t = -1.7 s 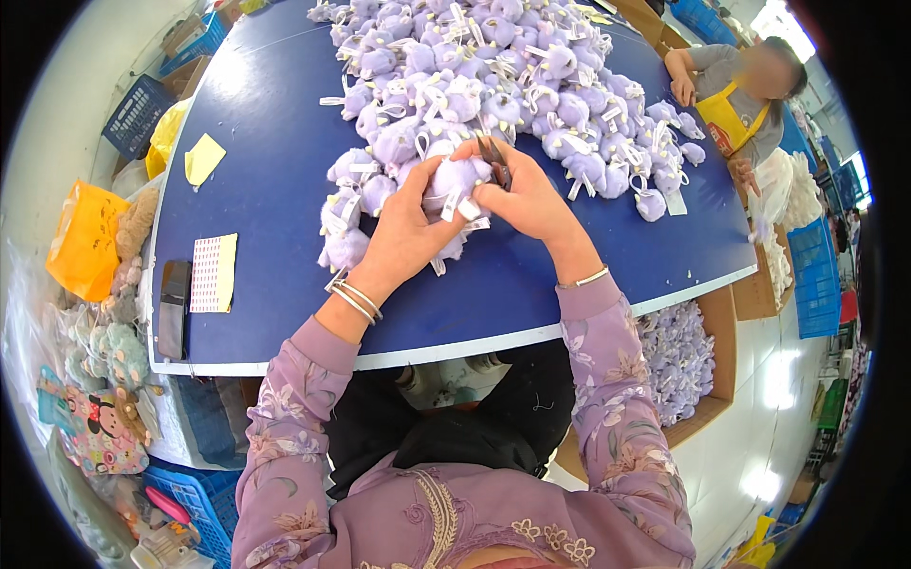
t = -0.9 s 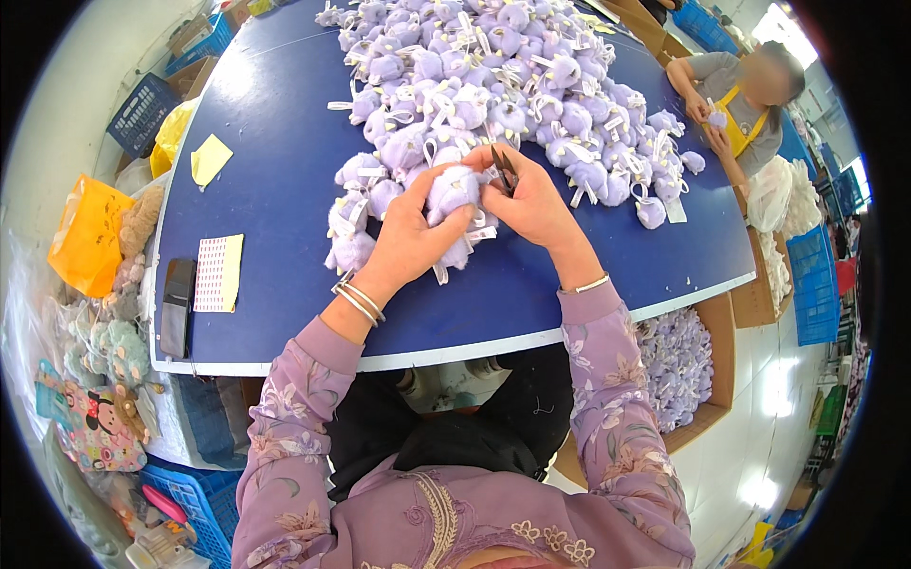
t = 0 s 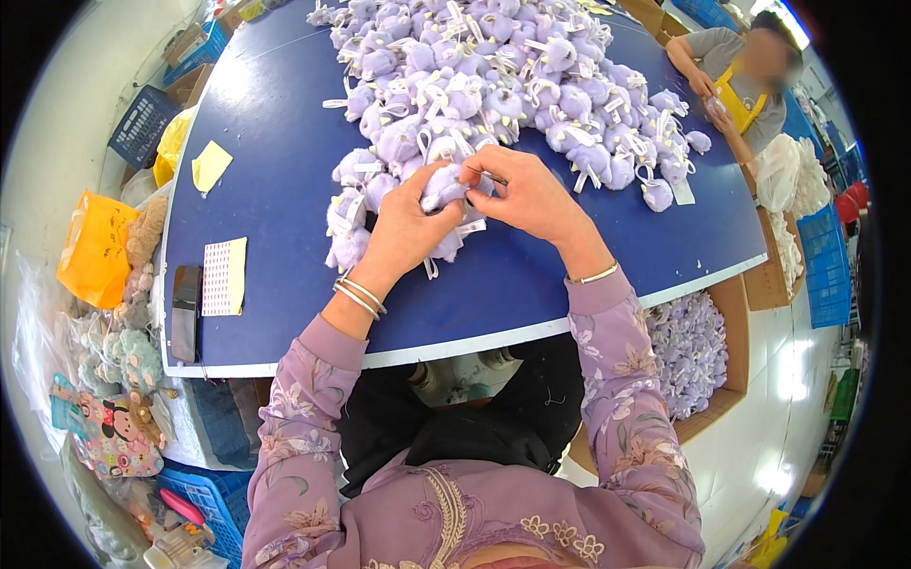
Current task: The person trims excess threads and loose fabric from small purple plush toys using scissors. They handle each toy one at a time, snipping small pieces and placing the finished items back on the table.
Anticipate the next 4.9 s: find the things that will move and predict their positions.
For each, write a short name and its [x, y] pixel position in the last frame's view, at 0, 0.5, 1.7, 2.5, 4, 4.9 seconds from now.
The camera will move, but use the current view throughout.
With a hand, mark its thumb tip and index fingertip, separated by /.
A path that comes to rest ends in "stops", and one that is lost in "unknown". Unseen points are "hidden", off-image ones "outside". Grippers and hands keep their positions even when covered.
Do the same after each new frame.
thread snips with pink cord: [492, 181] [490, 179] [483, 173] [504, 175] hidden [505, 152]
small purple plush toy: [446, 186] [446, 181] [445, 190] [470, 188] [569, 120] hidden
small purple plush toy: [447, 243] [447, 243] [447, 243] [447, 243] [427, 224] [437, 182]
left hand: [458, 205]/[447, 168] [458, 202]/[446, 174] [459, 210]/[446, 178] [466, 197]/[460, 179] [434, 168]/[457, 163] [437, 166]/[461, 165]
right hand: [474, 190]/[473, 180] [476, 191]/[480, 186] [470, 200]/[468, 181] [495, 191]/[496, 184] [596, 140]/[569, 127] [479, 170]/[476, 170]

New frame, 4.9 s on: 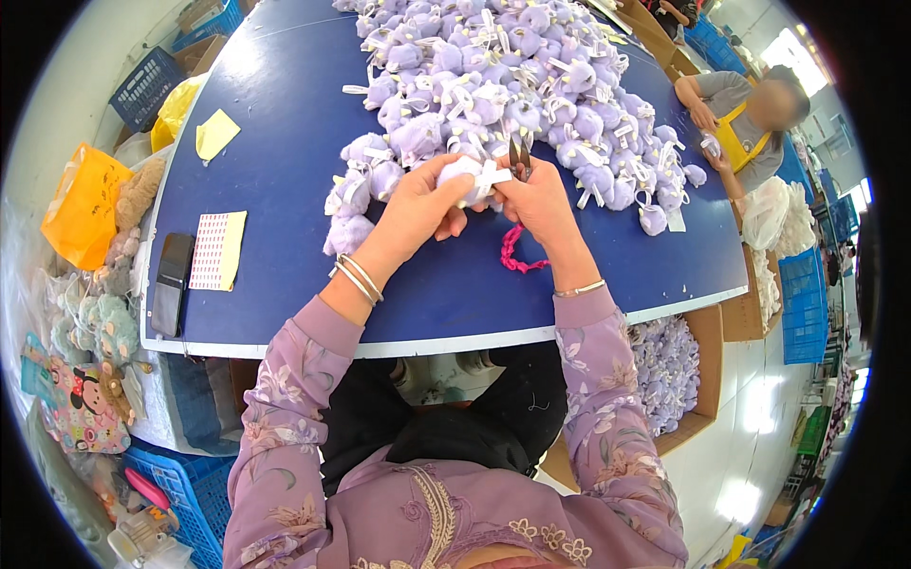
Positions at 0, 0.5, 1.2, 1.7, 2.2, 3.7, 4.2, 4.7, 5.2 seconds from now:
thread snips with pink cord: [520, 161] [501, 180] [518, 163] [535, 150] [483, 178] [496, 164] [490, 164] [512, 151] [501, 165]
small purple plush toy: [463, 179] [454, 180] [464, 202] hidden hidden hidden hidden hidden hidden
small purple plush toy: hidden hidden hidden hidden [470, 203] [467, 208] [475, 205] [461, 182] [440, 165]
left hand: [456, 165]/[476, 168] [437, 159]/[467, 174] [457, 173]/[461, 169] [453, 180]/[433, 133] [461, 211]/[457, 149] [473, 230]/[469, 173] [490, 240]/[478, 176] [477, 202]/[459, 155] [461, 175]/[437, 145]
right hand: [493, 175]/[488, 175] [466, 194]/[476, 180] [491, 172]/[487, 174] [509, 156]/[519, 138] [468, 194]/[467, 173] [478, 171]/[497, 153] [474, 171]/[472, 172] [493, 147]/[490, 154] [477, 179]/[488, 168]

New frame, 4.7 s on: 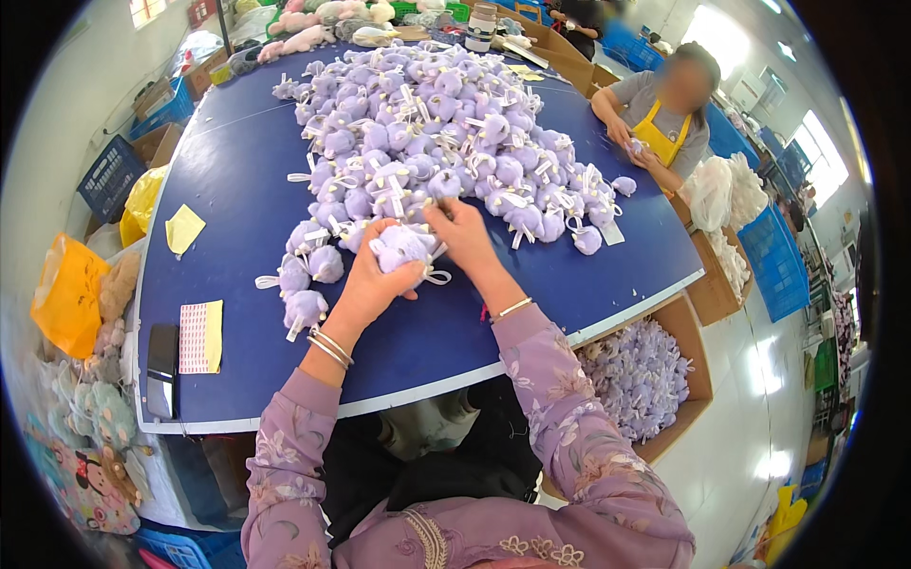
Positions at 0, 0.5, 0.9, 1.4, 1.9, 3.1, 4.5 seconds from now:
thread snips with pink cord: [446, 211] [438, 225] [457, 217] [455, 216] [453, 215] [508, 187] [438, 230]
small purple plush toy: hidden [420, 241] [427, 223] [647, 160] hidden hidden hidden
small purple plush toy: hidden hidden [397, 223] [398, 225] [414, 236] [454, 212] [428, 290]
small purple plush toy: [403, 249] [381, 237] [365, 231] [360, 227] [368, 230] [392, 250] [387, 248]
small purple plush toy: hidden hidden [386, 261] [386, 263] [389, 270] [393, 283] [395, 309]
left hand: [418, 264]/[398, 225] [401, 243]/[378, 219] [363, 229]/[380, 218] [345, 223]/[389, 211] [344, 224]/[396, 220] [388, 246]/[406, 228] [404, 257]/[375, 222]
right hand: [428, 211]/[427, 217] [418, 243]/[428, 230] [430, 230]/[432, 226] [659, 213]/[591, 140] [422, 239]/[421, 221] [488, 190]/[483, 199] [407, 244]/[408, 234]

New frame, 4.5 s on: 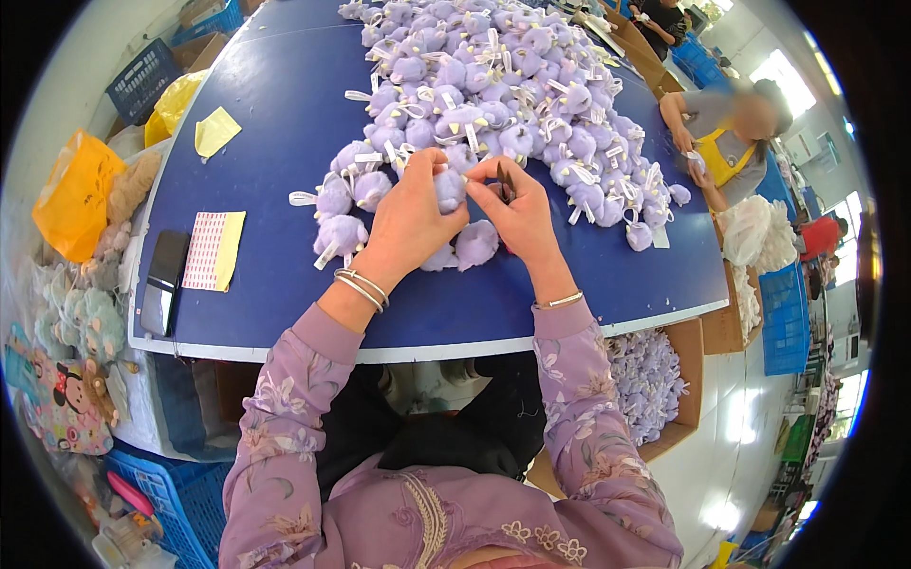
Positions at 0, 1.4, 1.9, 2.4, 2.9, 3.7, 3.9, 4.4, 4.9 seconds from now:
thread snips with pink cord: [505, 185] [497, 198] [508, 182] [514, 172] [620, 185] [669, 228] [540, 187] [503, 219] [508, 198]
small purple plush toy: [477, 242] [477, 242] [477, 242] [477, 242] [477, 242] [477, 242] [477, 242] [480, 238] [466, 213]
small purple plush toy: [448, 189] [454, 192] [454, 187] [461, 187] [578, 166] [696, 245] stops
small purple plush toy: [436, 257] [436, 257] [436, 257] [436, 257] [436, 257] [436, 257] [445, 234] [450, 239] hidden
left hand: [463, 204]/[439, 160] [463, 213]/[454, 171] [453, 202]/[461, 172] [454, 191]/[462, 178] [451, 194]/[448, 159] [463, 269]/[469, 213] [454, 246]/[464, 196] [456, 242]/[467, 210] [463, 240]/[457, 204]
right hand: [469, 191]/[472, 181] [474, 199]/[478, 189] [477, 195]/[479, 201] [485, 186]/[485, 191] [601, 182]/[595, 188] [654, 221]/[645, 227] [524, 193]/[520, 203] [493, 252]/[484, 217] [487, 213]/[479, 205]

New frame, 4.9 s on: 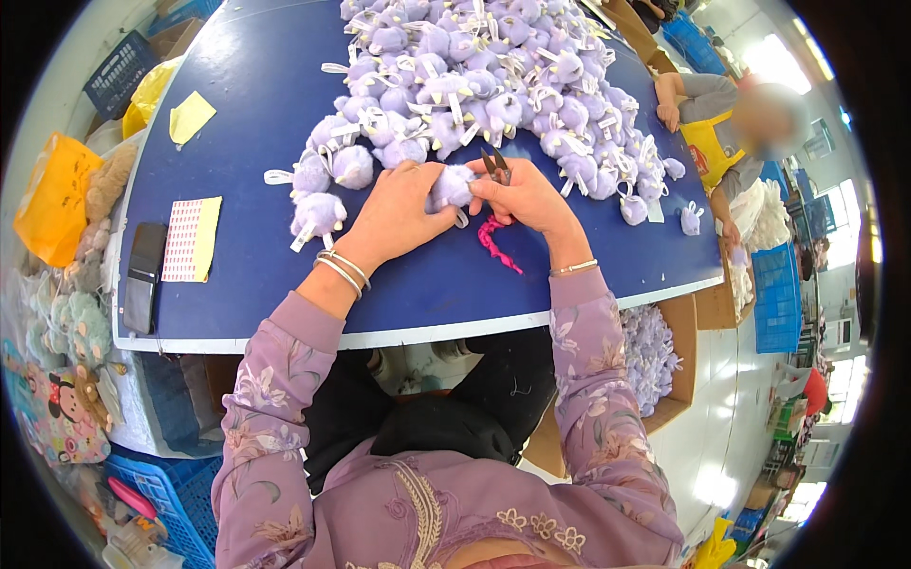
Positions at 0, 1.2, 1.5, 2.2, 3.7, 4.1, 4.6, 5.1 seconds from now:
thread snips with pink cord: [497, 169] [498, 164] [548, 140] [466, 189] [488, 159] stops
small purple plush toy: [453, 186] [459, 159] [511, 127] hidden hidden hidden hidden hidden
small purple plush toy: hidden [437, 227] [437, 227] [440, 224] [450, 181] stops
left hand: [450, 214]/[443, 176] [437, 166]/[456, 160] [440, 161]/[454, 159] [434, 152]/[449, 159] [455, 196]/[446, 156] [447, 197]/[444, 157] [451, 197]/[446, 160] [456, 195]/[451, 160]
right hand: [475, 185]/[466, 177] [477, 177]/[470, 177] [542, 151]/[527, 151] [449, 218]/[449, 208] [469, 180]/[458, 180] stops

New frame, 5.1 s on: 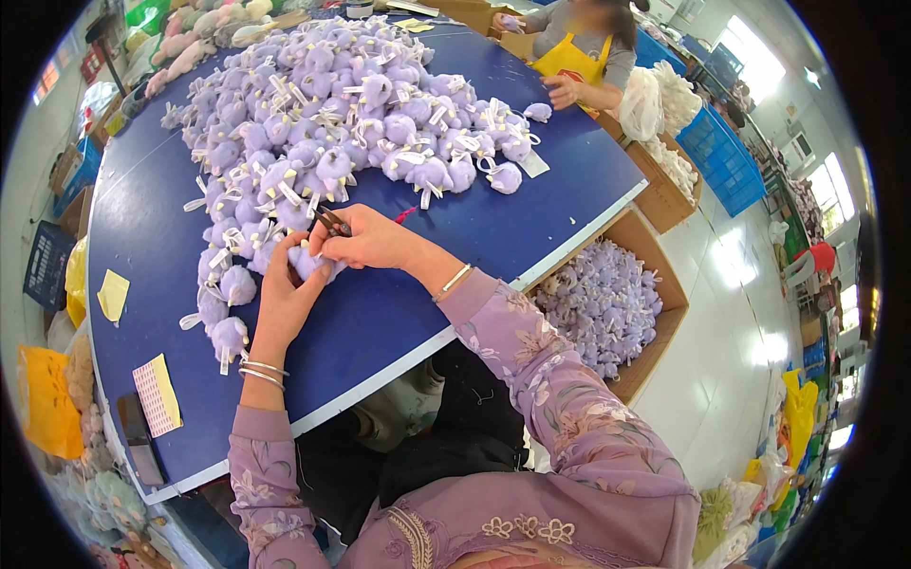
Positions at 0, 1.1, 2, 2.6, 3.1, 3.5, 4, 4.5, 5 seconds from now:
thread snips with pink cord: [333, 222] [344, 203] [347, 201] [335, 222] [380, 192] [299, 238] [324, 213] [336, 236] [320, 219]
small purple plush toy: [309, 260] [297, 244] [305, 237] [304, 261] [651, 191] hidden hidden hidden hidden
small purple plush toy: [229, 337] [229, 337] [229, 337] [229, 337] [229, 337] [254, 307] [293, 317] stops
small purple plush toy: [238, 286] [238, 286] [238, 286] [238, 286] [238, 286] [259, 270] [266, 244] [273, 261] [273, 265]
small purple plush toy: hidden hidden hidden [261, 259] [261, 259] [274, 251] [302, 232] [290, 236] [279, 234]
left hand: [326, 264]/[310, 236] [274, 236]/[282, 246] [289, 243]/[313, 249] [302, 247]/[313, 236] [223, 330]/[192, 295] [270, 307]/[244, 269] [274, 255]/[269, 223] [295, 258]/[285, 231] [291, 250]/[291, 239]
right hand: [327, 252]/[320, 255] [327, 228]/[327, 226] [330, 216]/[339, 232] [319, 232]/[328, 242] [369, 176]/[352, 181] [289, 262]/[288, 244] [306, 252]/[304, 223] [310, 208]/[311, 237] [301, 245]/[298, 232]

